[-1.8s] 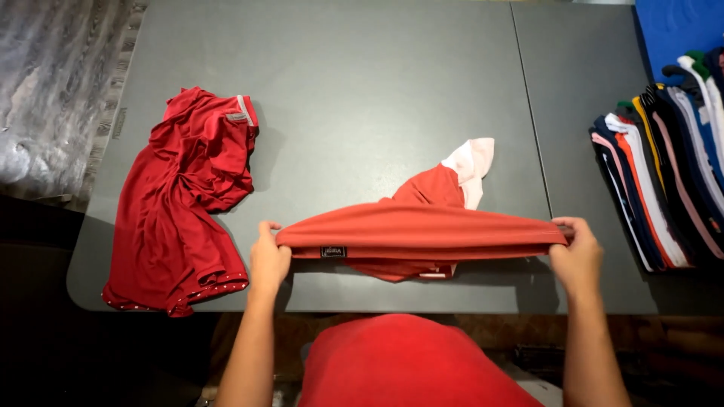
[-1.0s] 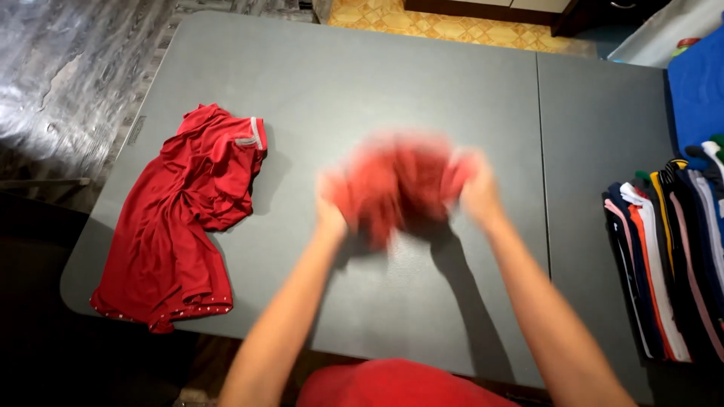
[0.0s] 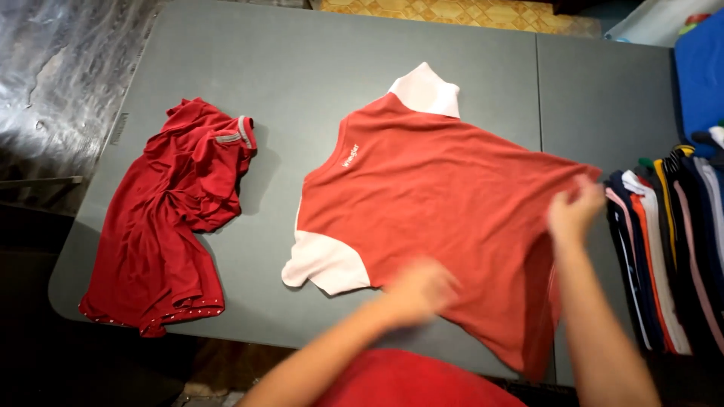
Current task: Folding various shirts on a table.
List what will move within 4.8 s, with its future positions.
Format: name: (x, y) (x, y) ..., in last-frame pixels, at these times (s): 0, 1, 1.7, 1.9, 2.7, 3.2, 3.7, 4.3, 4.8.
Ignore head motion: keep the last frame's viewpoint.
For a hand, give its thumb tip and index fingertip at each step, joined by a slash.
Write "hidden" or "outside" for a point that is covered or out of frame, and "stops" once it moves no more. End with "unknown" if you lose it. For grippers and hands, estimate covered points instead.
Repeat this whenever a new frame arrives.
red and white Wrangler T-shirt: (436, 209) (418, 245) (420, 242) (421, 238) (440, 222) (426, 202) (413, 210) (411, 219) (412, 220)
left hand: (449, 298)/(452, 288) (303, 193)/(284, 183) (298, 166)/(293, 161) (313, 145)/(305, 135) (345, 93)/(341, 96) (357, 174)/(345, 144) (287, 233)/(276, 232) (280, 241)/(276, 255) (295, 292)/(294, 283)
right hand: (566, 194)/(579, 176) (553, 245)/(560, 241) (575, 222)/(584, 229) (559, 207)/(574, 206) (567, 132)/(571, 139) (590, 203)/(586, 198) (540, 261)/(553, 265) (563, 295)/(566, 303) (519, 319)/(566, 314)

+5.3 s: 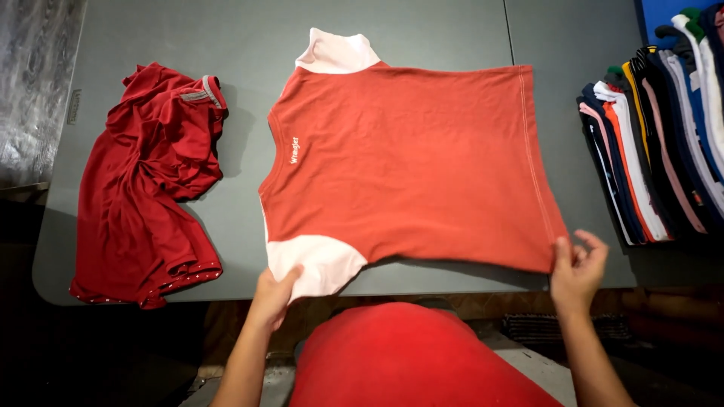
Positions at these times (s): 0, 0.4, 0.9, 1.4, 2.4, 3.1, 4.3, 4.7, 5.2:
red and white Wrangler T-shirt: (405, 166) (407, 177) (409, 188) (411, 162) (391, 184) (390, 173) (405, 178) (414, 171) (407, 191)
left hand: (298, 266)/(300, 258) (295, 291)/(294, 242) (284, 299)/(292, 289) (290, 194)/(280, 197) (292, 209)/(289, 198) (320, 200)/(286, 178) (322, 73)/(302, 57) (295, 100)/(289, 88) (296, 212)/(303, 210)
right hand: (567, 239)/(583, 231) (532, 288)/(529, 263) (558, 284)/(555, 270) (539, 199)/(544, 204) (467, 180)/(469, 170) (288, 150)/(293, 152) (533, 95)/(543, 88) (560, 129)/(568, 122) (539, 165)/(542, 155)

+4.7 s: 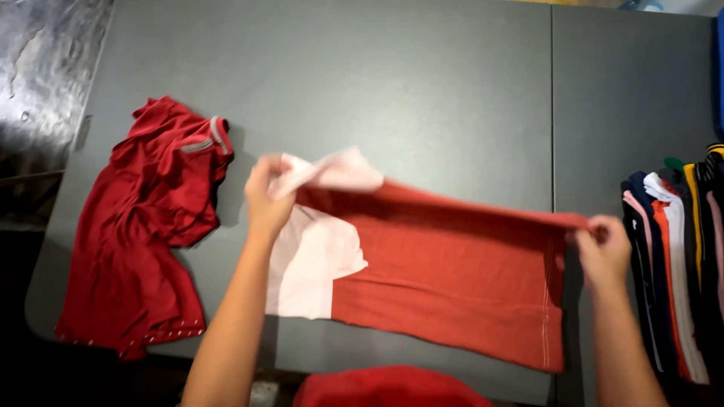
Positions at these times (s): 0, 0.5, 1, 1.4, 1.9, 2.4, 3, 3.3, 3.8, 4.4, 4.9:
red and white Wrangler T-shirt: (413, 262) (404, 277) (398, 284) (402, 283) (394, 277) (393, 276) (391, 296) stops
left hand: (294, 179)/(288, 167) (283, 292)/(291, 290) (323, 260)/(320, 248) (360, 291)/(335, 242) (410, 297)/(395, 255) (430, 307)/(432, 271) (310, 257)/(358, 245) (324, 268)/(350, 265) (317, 313)/(311, 268) (367, 272)/(348, 237) (397, 278)/(403, 253)
right hand: (576, 229)/(585, 224) (550, 263)/(554, 252) (536, 261)/(532, 241) (544, 269)/(568, 249) (541, 281)/(567, 288) (547, 275)/(529, 279) (380, 271)/(378, 257) (377, 295)/(374, 280) (403, 343)/(411, 303) (416, 270)/(443, 242) (432, 337)/(457, 304)

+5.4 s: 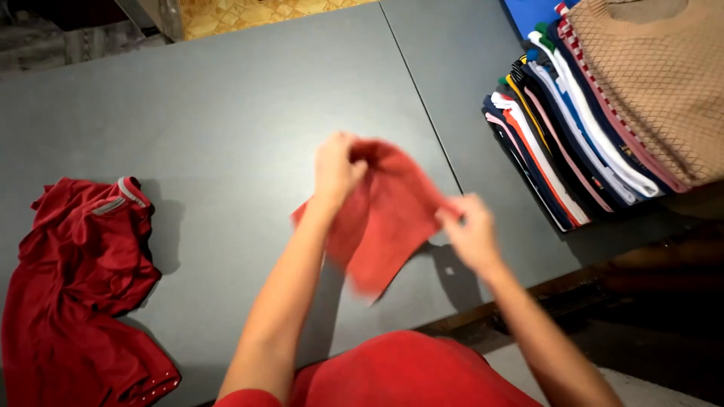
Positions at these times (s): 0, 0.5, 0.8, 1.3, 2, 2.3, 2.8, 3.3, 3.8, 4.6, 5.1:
red and white Wrangler T-shirt: (379, 213) (390, 223) (388, 228) (388, 227) (466, 230) (573, 178) (643, 83) (664, 68) (683, 84) (660, 89) (652, 51)
left hand: (362, 161)/(360, 146) (323, 272)/(331, 268) (381, 253)/(383, 230) (352, 222)/(329, 204) (402, 214)/(406, 184) (486, 169)/(483, 139) (603, 73)/(585, 40) (629, 66)/(603, 31) (622, 75)/(558, 35) (668, 36)/outside (627, 57)/(636, 6)
right hand: (441, 212)/(445, 204) (448, 276)/(442, 271) (413, 246)/(416, 218) (423, 229)/(443, 218) (532, 205)/(520, 159) (678, 140)/(631, 102) (712, 37)/(675, 27) outside outside (656, 69)/(680, 18) (661, 78)/(678, 27)

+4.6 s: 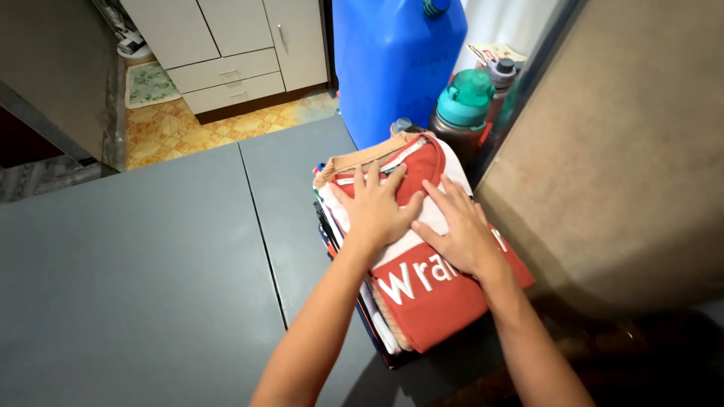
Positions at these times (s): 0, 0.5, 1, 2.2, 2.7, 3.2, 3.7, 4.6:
red and white Wrangler T-shirt: (424, 243) (410, 212) (410, 212) hidden hidden hidden hidden hidden
left hand: (422, 198)/(404, 167) (367, 228)/(358, 191) (210, 372)/(204, 340) outside/(254, 405) outside outside/(246, 381) outside/(199, 397) outside
right hand: (415, 227)/(429, 183) (377, 254)/(382, 211) (195, 406)/(174, 366) outside outside (237, 365)/(238, 359) (267, 340)/(269, 344) outside

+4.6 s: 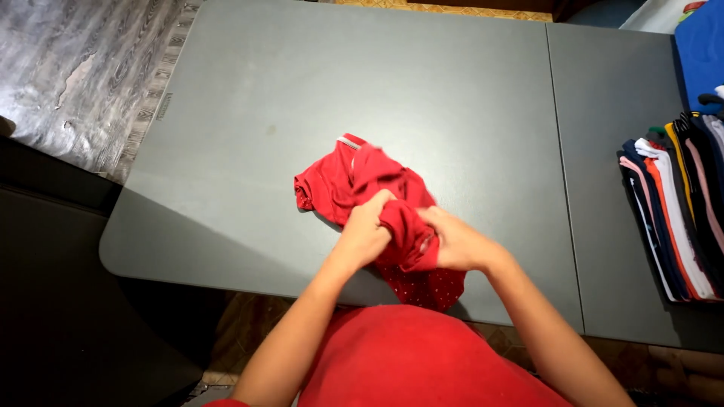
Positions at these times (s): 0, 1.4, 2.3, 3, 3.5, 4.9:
red shirt with white dots: (385, 215) (410, 227) (393, 213) (399, 227) (383, 228) (390, 234)
left hand: (393, 217)/(395, 206) (406, 225)/(425, 208) (336, 217)/(353, 207) (327, 219)/(335, 218) (327, 206)/(350, 201) (368, 245)/(382, 234)
right hand: (413, 257)/(402, 217) (460, 214)/(445, 199) (491, 186)/(470, 176) (549, 189)/(557, 182) (412, 238)/(416, 220) (485, 165)/(485, 167)

